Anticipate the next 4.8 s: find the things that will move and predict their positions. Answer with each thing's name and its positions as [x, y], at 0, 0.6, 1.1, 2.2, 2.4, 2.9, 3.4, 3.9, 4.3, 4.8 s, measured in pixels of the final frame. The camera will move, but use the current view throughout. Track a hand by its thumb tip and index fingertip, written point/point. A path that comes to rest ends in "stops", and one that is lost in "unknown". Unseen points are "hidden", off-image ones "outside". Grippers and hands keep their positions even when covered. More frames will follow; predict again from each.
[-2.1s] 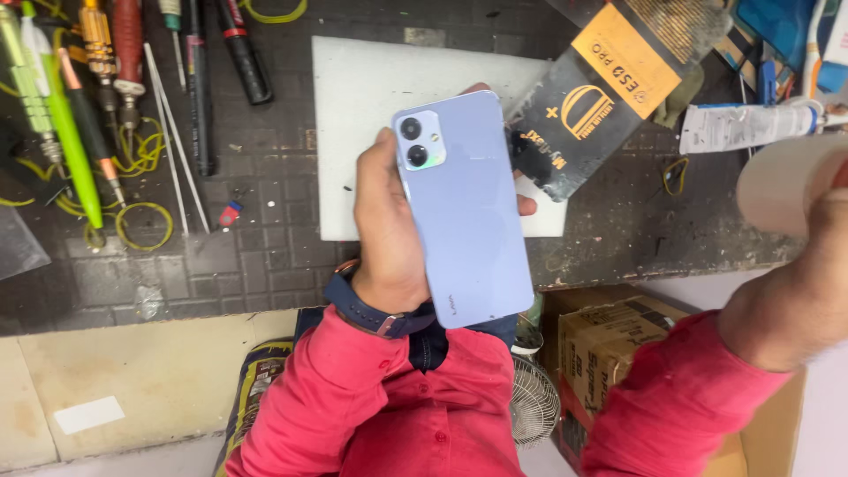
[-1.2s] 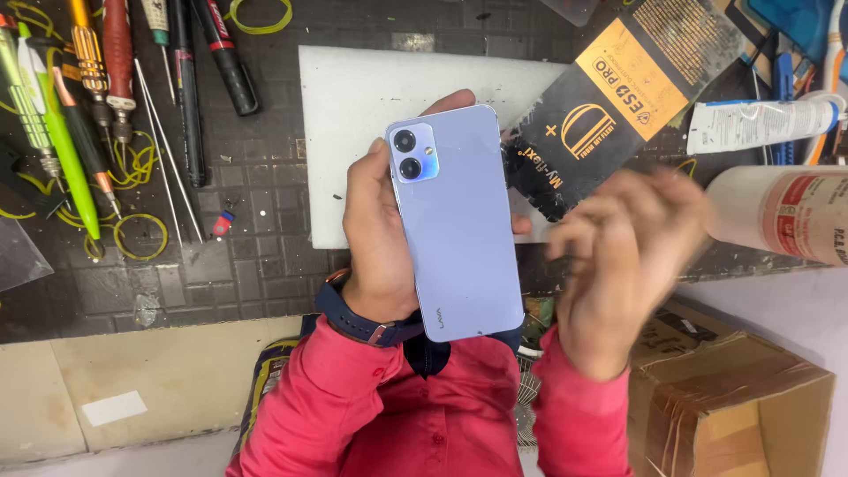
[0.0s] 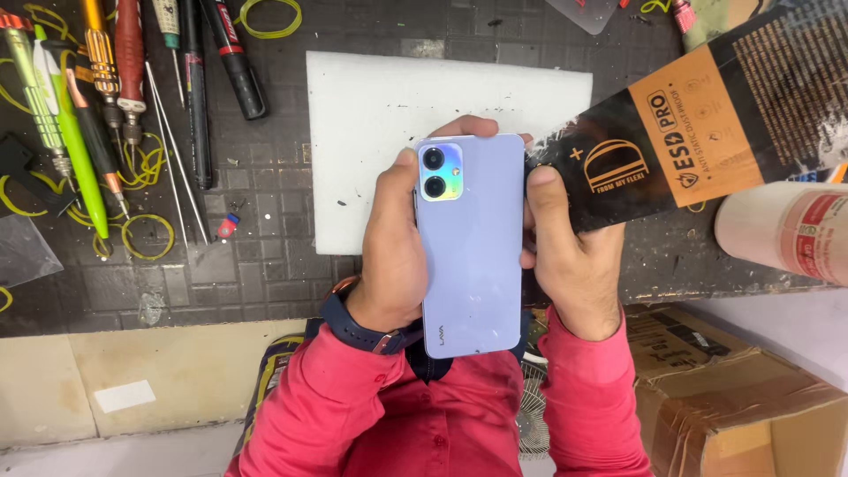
lavender smartphone: [470, 245] [472, 242] [472, 246] [479, 258] [483, 254] [487, 251] [507, 171] [403, 214] [405, 212] [422, 221]
black and orange plastic sheet: [696, 133] [677, 107] [681, 87] [656, 77] [649, 74] [672, 83] [780, 126] [634, 190] [665, 219] [679, 221]
left hand: [403, 147]/[489, 127] [402, 144]/[493, 123] [407, 145]/[500, 128] [436, 157]/[525, 155] [434, 155]/[519, 143] [437, 161]/[509, 159] [439, 206]/[476, 90] [490, 236]/[420, 166] [490, 241]/[428, 178] [517, 248]/[451, 199]
right hand: [541, 172]/[532, 195] [540, 181]/[533, 192] [544, 164]/[543, 193] [571, 183]/[578, 193] [572, 181]/[575, 164] [548, 189]/[563, 158] [650, 166]/[651, 138] [557, 241]/[542, 233] [536, 254]/[518, 256] [545, 248]/[524, 271]

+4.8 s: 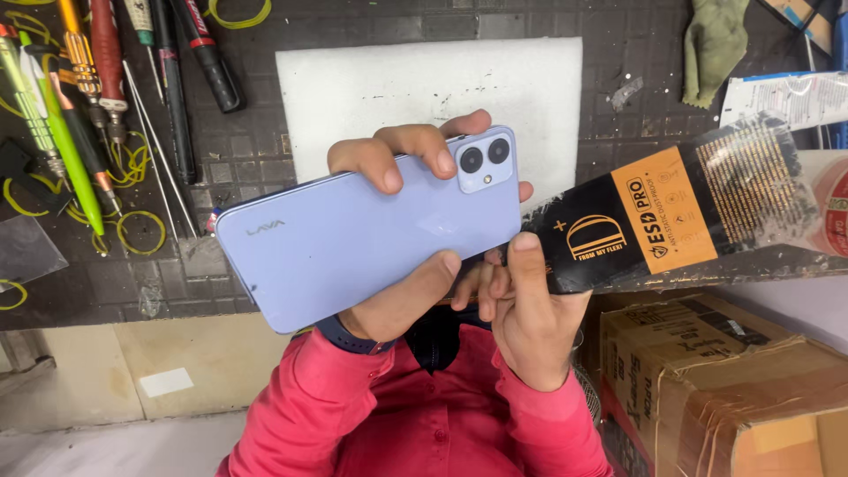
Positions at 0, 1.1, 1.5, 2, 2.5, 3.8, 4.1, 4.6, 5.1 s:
lavender smartphone: [371, 225] [364, 230] [336, 231] [350, 237] [329, 232] [329, 230] [332, 222] [321, 212] [313, 209]
black and orange plastic sheet: [662, 212] [670, 219] [641, 216] [659, 225] [643, 220] [659, 254] [662, 253] [638, 239] [617, 227]
left hand: [476, 249]/[400, 201] [459, 265]/[395, 193] [423, 247]/[368, 183] [436, 262]/[393, 188] [417, 248]/[365, 177] [393, 264]/[363, 172] [392, 261]/[387, 173] [326, 240]/[374, 187] [267, 241]/[369, 194]
right hand: [529, 242]/[508, 266] [538, 232]/[511, 274] [517, 239]/[502, 275] [527, 237]/[508, 277] [516, 241]/[492, 283] [524, 245]/[487, 275] [525, 244]/[486, 275] [486, 249]/[469, 279] [486, 255]/[474, 283]

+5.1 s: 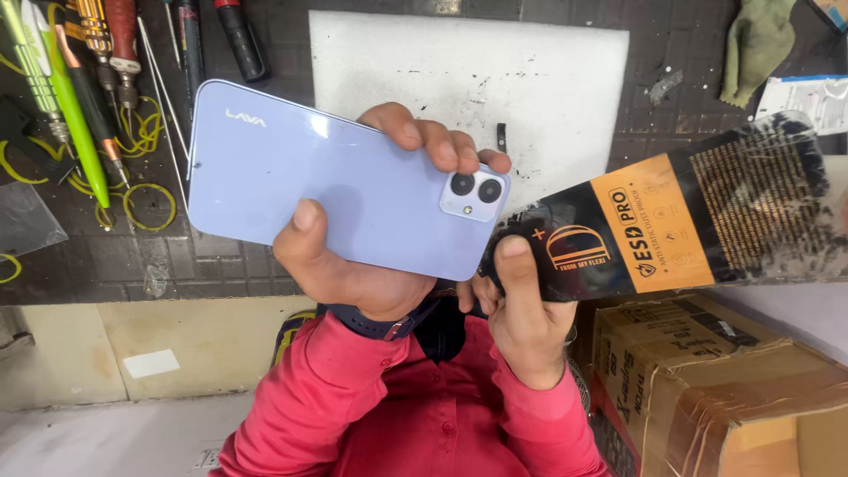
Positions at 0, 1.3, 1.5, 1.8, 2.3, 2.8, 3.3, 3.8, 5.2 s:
black and orange plastic sheet: [653, 221] [641, 204] [637, 202] [612, 214] [634, 217] [643, 215] [632, 202] [605, 138] [587, 177]
white plastic bottle with red label: [831, 201] [831, 201] [831, 201] [831, 201] [831, 201] [831, 201] [831, 201] [831, 201] [735, 229]
left hand: [299, 214]/[405, 171] [333, 226]/[400, 157] [329, 224]/[394, 158] [318, 211]/[391, 148] [321, 225]/[407, 179] [337, 234]/[418, 185] [325, 229]/[401, 181] [316, 214]/[380, 159] [373, 207]/[421, 153]
right hand: [512, 243]/[497, 271] [506, 232]/[496, 259] [503, 232]/[492, 250] [488, 249]/[477, 272] [506, 241]/[491, 264] [516, 235]/[506, 252] [503, 236]/[486, 256] [695, 270]/[581, 214] [729, 233]/[747, 209]

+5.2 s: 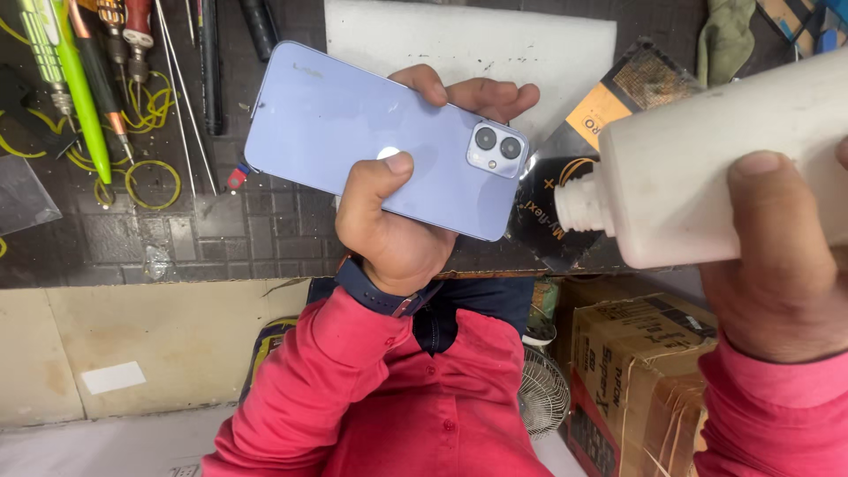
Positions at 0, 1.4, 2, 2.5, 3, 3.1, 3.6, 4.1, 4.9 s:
black and orange plastic sheet: [603, 133] [592, 137] [616, 141] [622, 139] [622, 171] [625, 165] [641, 171] [650, 179] [660, 170]
white plastic bottle with red label: [735, 172] [720, 181] [785, 164] [779, 144] stops
left hand: [398, 164]/[442, 115] [388, 167]/[442, 114] [384, 156]/[435, 110] [391, 155]/[441, 109] [414, 176]/[459, 130] [415, 178]/[461, 127] [417, 188]/[459, 136] [408, 182]/[456, 139] [400, 175]/[462, 146]
right hand: [717, 195]/[735, 169] [718, 184]/[715, 123] [821, 191]/[818, 169] [794, 287]/[837, 257] [559, 213]/[549, 212] [554, 211]/[549, 210] [544, 209]/[544, 209] [545, 206]/[542, 218] [546, 211]/[556, 202]

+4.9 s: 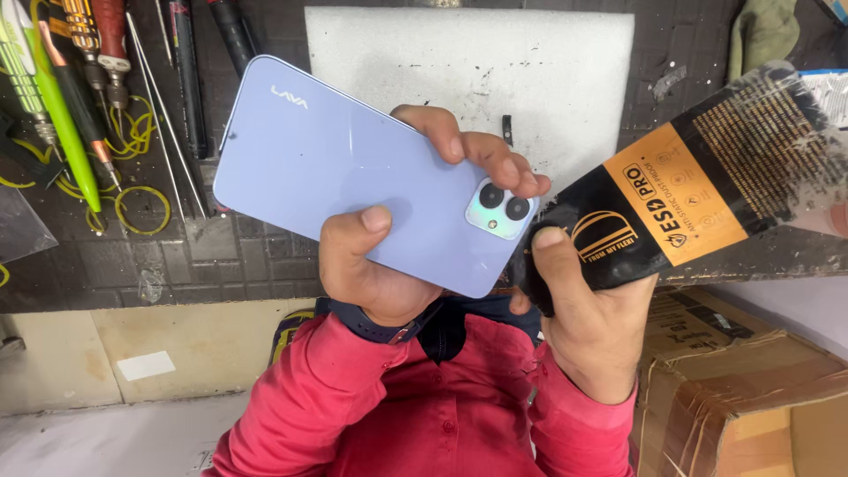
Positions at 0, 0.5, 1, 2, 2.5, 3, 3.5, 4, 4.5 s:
lavender smartphone: [375, 179] [385, 177] [404, 170] [445, 164] [446, 159] [464, 162] [470, 164] stops
black and orange plastic sheet: [673, 193] [669, 177] [665, 176] [644, 191] [633, 189] [628, 183] [626, 185] [623, 201] [624, 185]
left hand: [377, 219]/[449, 179] [380, 211]/[463, 177] [384, 186]/[498, 176] [319, 141]/[504, 139] [335, 133]/[516, 138] [359, 133]/[517, 132] [375, 127]/[516, 131] [363, 126]/[523, 148] [377, 130]/[518, 147]
right hand: [548, 234]/[559, 223] [554, 240]/[566, 210] [564, 259]/[565, 244] [571, 275]/[562, 227] [566, 254]/[571, 242] [567, 244]/[573, 234] [560, 239]/[570, 221] [557, 255]/[565, 236] [564, 241]/[573, 223]

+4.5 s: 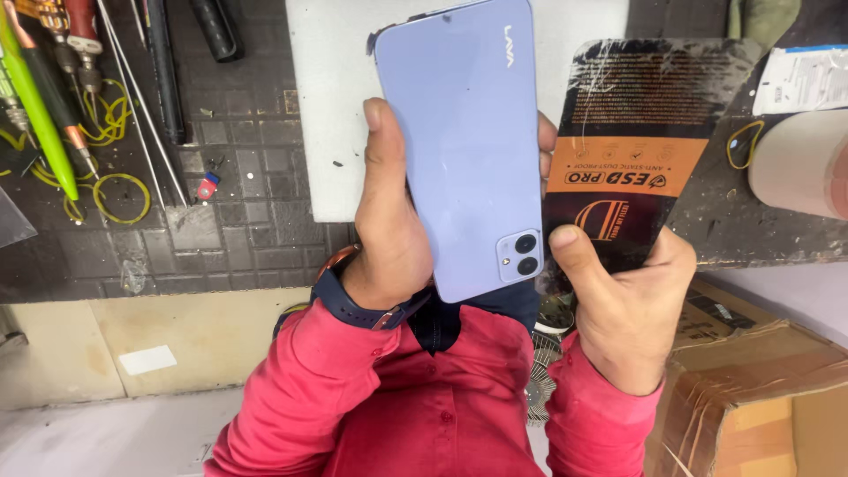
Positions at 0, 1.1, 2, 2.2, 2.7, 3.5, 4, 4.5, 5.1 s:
lavender smartphone: [460, 146] [417, 140] [671, 209] [664, 234] [555, 203] [554, 208] [552, 224] [549, 226] [550, 232]
black and orange plastic sheet: [625, 166] [625, 259] outside outside outside [825, 55] outside outside outside
white foam pad: [458, 95] [444, 97] [430, 90] stops
left hand: [354, 108]/[509, 125] [290, 137]/[463, 102] [296, 194]/[592, 179] [438, 195]/[601, 219] [439, 159]/[594, 180] [460, 178]/[584, 194] [467, 204]/[588, 215] [471, 198]/[585, 226] [473, 192]/[590, 224]
right hand: [561, 226]/[571, 207] [540, 262]/[543, 246] outside/[826, 167] outside [773, 131]/[739, 118] [691, 191]/[691, 146] [789, 151]/[805, 97] [691, 162]/[741, 109] [698, 155]/[721, 92]

